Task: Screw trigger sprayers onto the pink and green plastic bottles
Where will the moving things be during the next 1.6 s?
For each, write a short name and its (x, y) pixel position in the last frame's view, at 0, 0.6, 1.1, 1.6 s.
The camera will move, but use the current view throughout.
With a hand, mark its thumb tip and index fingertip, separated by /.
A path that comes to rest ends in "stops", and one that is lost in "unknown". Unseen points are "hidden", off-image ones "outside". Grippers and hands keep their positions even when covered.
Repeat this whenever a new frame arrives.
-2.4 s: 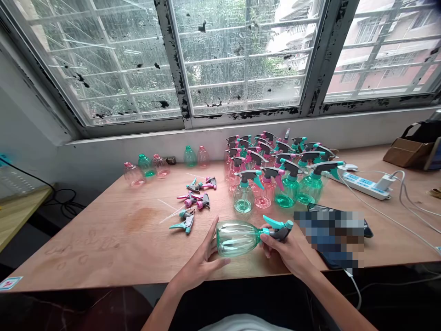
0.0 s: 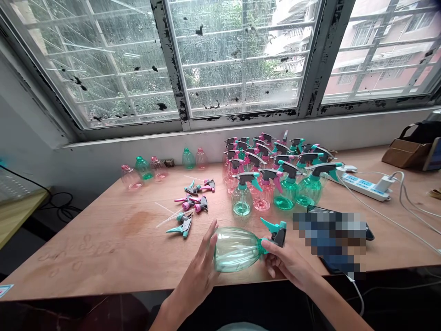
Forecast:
green plastic bottle: (236, 250) (236, 246) (235, 257) (226, 261)
gray and teal trigger sprayer: (277, 235) (283, 240) (290, 269) (283, 289)
left hand: (218, 259)/(218, 233) (225, 267)/(212, 229) (230, 285)/(231, 242) (216, 271)/(214, 230)
right hand: (260, 240)/(264, 251) (263, 240)/(265, 258) (265, 268)/(258, 245) (262, 277)/(251, 256)

